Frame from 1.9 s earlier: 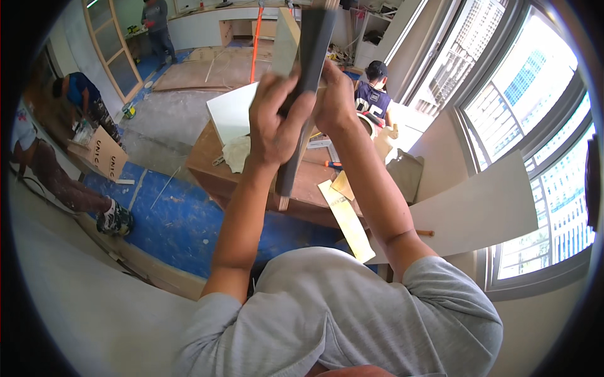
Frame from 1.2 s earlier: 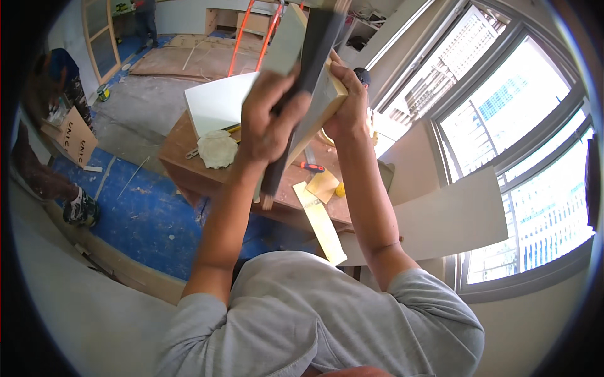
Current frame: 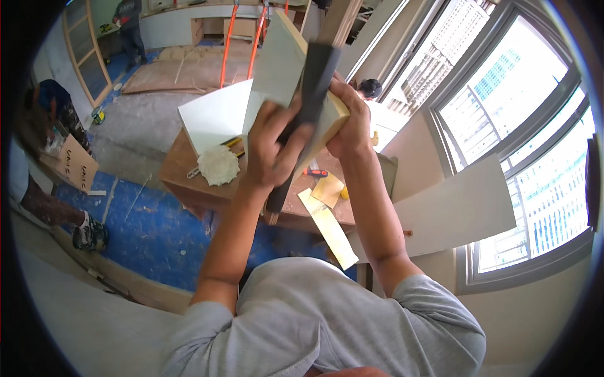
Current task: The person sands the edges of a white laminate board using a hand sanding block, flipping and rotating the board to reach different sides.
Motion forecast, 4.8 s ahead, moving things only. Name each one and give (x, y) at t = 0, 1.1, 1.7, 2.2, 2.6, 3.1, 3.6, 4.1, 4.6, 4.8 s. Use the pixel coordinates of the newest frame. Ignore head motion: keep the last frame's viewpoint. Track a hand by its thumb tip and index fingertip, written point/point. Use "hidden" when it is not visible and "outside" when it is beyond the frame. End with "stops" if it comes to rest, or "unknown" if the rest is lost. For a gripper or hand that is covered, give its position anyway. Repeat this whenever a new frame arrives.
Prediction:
wooden sanding stick wrapped in black sandpaper: (307, 111) (288, 57) (298, 59) (271, 65) (310, 95) (298, 85) (287, 43) (292, 50) (291, 76) (240, 100)
white laminate board with wood edging: (283, 80) (301, 119) (305, 117) (299, 106) (285, 80) (306, 125) (292, 113) (297, 114) (305, 122) (289, 111)
left hand: (306, 121)/(301, 94) (299, 59)/(289, 37) (303, 62)/(296, 41) (277, 64)/(269, 42) (308, 109)/(305, 84) (298, 99)/(291, 77) (298, 31)/(290, 13) (298, 45)/(291, 27) (295, 92)/(285, 68) (245, 104)/(238, 88)
right hand: (333, 82)/(316, 60) (326, 87)/(312, 63) (328, 87)/(315, 66) (315, 58)/(309, 45) (311, 69)/(305, 60) (303, 73)/(298, 59) (300, 52)/(295, 41) (303, 55)/(293, 44) (304, 65)/(298, 50) (311, 53)/(304, 42)

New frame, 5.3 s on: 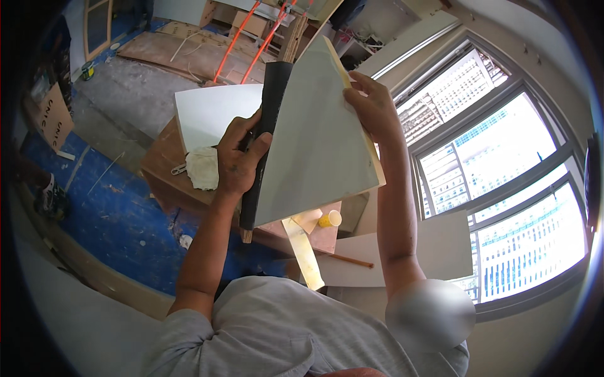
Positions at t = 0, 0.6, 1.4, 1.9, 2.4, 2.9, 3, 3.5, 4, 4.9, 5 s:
wooden sanding stick wrapped in black sandpaper: (267, 130) (286, 110) (331, 78) (278, 97) (327, 92) (312, 99) (296, 64) (325, 45) (297, 59) (277, 65) (292, 47)
white laminate board with wood edging: (316, 146) (319, 148) (320, 152) (319, 144) (330, 156) (332, 147) (324, 142) (315, 153) (307, 144) (302, 139) (304, 139)
left hand: (270, 136)/(262, 111) (293, 111)/(285, 87) (342, 79)/(336, 60) (285, 97)/(276, 79) (340, 92)/(334, 68) (317, 109)/(310, 87) (305, 56)/(295, 45) (342, 38)/(333, 25) (308, 52)/(303, 36) (289, 57)/(284, 45) (307, 39)/(302, 28)
right hand: (348, 92)/(352, 75) (344, 67)/(329, 74) (336, 67)/(324, 66) (345, 71)/(336, 69) (377, 121)/(359, 104) (408, 104)/(360, 95) (385, 80)/(355, 79) (337, 61)/(329, 57) (324, 58)/(320, 51) (320, 57)/(312, 51) (318, 55)/(317, 48)

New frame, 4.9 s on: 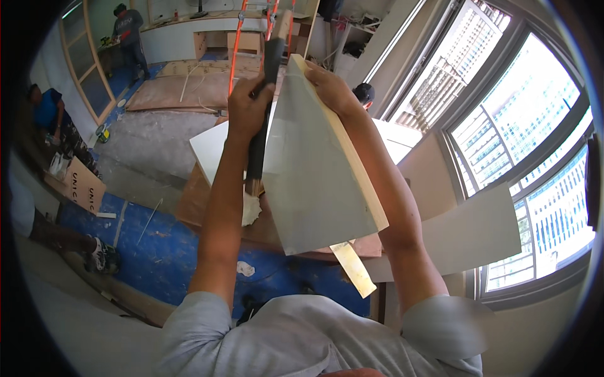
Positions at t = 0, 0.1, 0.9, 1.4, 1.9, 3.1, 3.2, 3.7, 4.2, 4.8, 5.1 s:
wooden sanding stick wrapped in black sandpaper: (264, 99) (272, 76) (241, 192) (230, 198) (226, 220) (224, 233) (219, 235) (203, 227) (200, 196) (207, 142) (209, 128)
white laminate board with wood edging: (316, 165) (318, 164) (322, 165) (315, 162) (319, 167) (314, 169) (312, 165) (297, 171) (311, 167) (267, 146) (248, 137)
left hand: (273, 87)/(264, 75) (283, 62)/(275, 50) (239, 191)/(237, 178) (230, 201)/(229, 186) (224, 224)/(222, 211) (223, 236)/(220, 223) (220, 238)/(218, 224) (200, 221)/(203, 213) (194, 191)/(196, 179) (206, 127)/(220, 127) (210, 115)/(224, 117)
right hand: (306, 74)/(298, 68) (303, 72)/(301, 63) (295, 50)/(292, 60) (295, 49)/(286, 51) (293, 48)/(285, 53) (282, 46)/(279, 49) (279, 45)/(275, 49) (272, 78)/(281, 58) (304, 73)/(303, 54) (303, 83)/(303, 61) (283, 93)/(290, 67)

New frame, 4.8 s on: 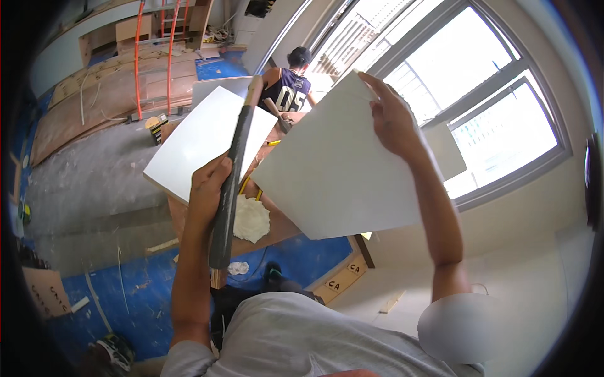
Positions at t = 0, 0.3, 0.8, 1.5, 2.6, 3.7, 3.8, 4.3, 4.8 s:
wooden sanding stick wrapped in black sandpaper: (232, 177) (235, 160) (246, 150) (312, 96) (307, 97) (243, 140) (241, 145) (247, 154) (316, 121)
white laminate board with wood edging: (340, 165) (332, 165) (326, 160) (347, 180) (344, 175) (328, 165) (324, 166) (324, 164) (341, 172)
left hand: (227, 160)/(234, 152) (233, 144)/(245, 138) (249, 128)/(263, 122) (347, 59)/(343, 73) (341, 71)/(332, 72) (240, 115)/(252, 107) (240, 124)/(251, 113) (248, 140)/(256, 125) (326, 105)/(330, 83)
right hand: (370, 101)/(364, 75) (362, 115)/(368, 88) (360, 119)/(363, 92) (344, 110)/(349, 97) (343, 112)/(345, 99) (354, 115)/(365, 93) (356, 115)/(367, 91) (369, 115)/(367, 101) (357, 112)/(364, 96)

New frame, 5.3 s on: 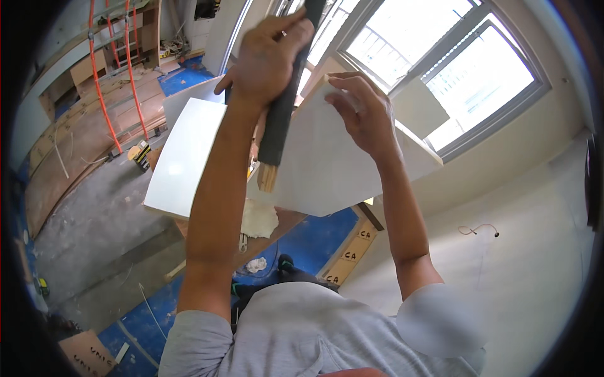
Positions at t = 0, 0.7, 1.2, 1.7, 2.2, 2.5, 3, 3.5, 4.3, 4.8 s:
wooden sanding stick wrapped in black sandpaper: (293, 71) (304, 99) (261, 119) (297, 115) (295, 116) (307, 89) (306, 99) (255, 147) (253, 174) (270, 121)
white laminate board with wood edging: (335, 156) (337, 159) (330, 158) (336, 160) (337, 159) (339, 158) (340, 163) (327, 160) (314, 154) (326, 154)
left hand: (307, 25)/(303, 12) (314, 69)/(310, 53) (263, 87)/(269, 73) (301, 101)/(305, 80) (300, 107)/(300, 82) (321, 59)/(324, 40) (313, 77)/(313, 58) (256, 125)/(260, 113) (252, 160)/(257, 146) (269, 108)/(271, 87)
right hand: (330, 98)/(335, 84) (329, 93)/(334, 79) (322, 96)/(319, 81) (334, 93)/(335, 80) (330, 93)/(332, 84) (328, 94)/(330, 84) (329, 98)/(331, 87) (329, 108)/(329, 87) (336, 109)/(339, 82) (338, 98)/(342, 85)

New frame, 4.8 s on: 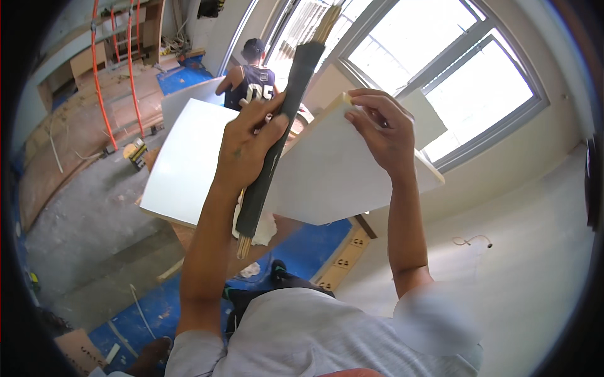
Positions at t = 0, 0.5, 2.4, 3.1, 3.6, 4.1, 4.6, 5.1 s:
wooden sanding stick wrapped in black sandpaper: (281, 132) (287, 153) (222, 211) (250, 178) (310, 111) (324, 92) (330, 88) (301, 98)
white laminate board with wood edging: (335, 168) (349, 178) (339, 170) (333, 172) (350, 172) stops
left hand: (282, 119)/(283, 96) (295, 140)/(290, 119) (219, 194)/(220, 182) (253, 155)/(246, 139) (325, 78)/(312, 65) (345, 73)/(326, 48) (355, 62)/(348, 38) (328, 73)/(322, 44)
right hand: (351, 113)/(355, 100) (342, 116)/(350, 103) (359, 114)/(364, 85) (339, 102)/(340, 74) (338, 101)/(344, 75) (336, 97)/(345, 83) (332, 100)/(341, 82) (329, 105)/(340, 88)

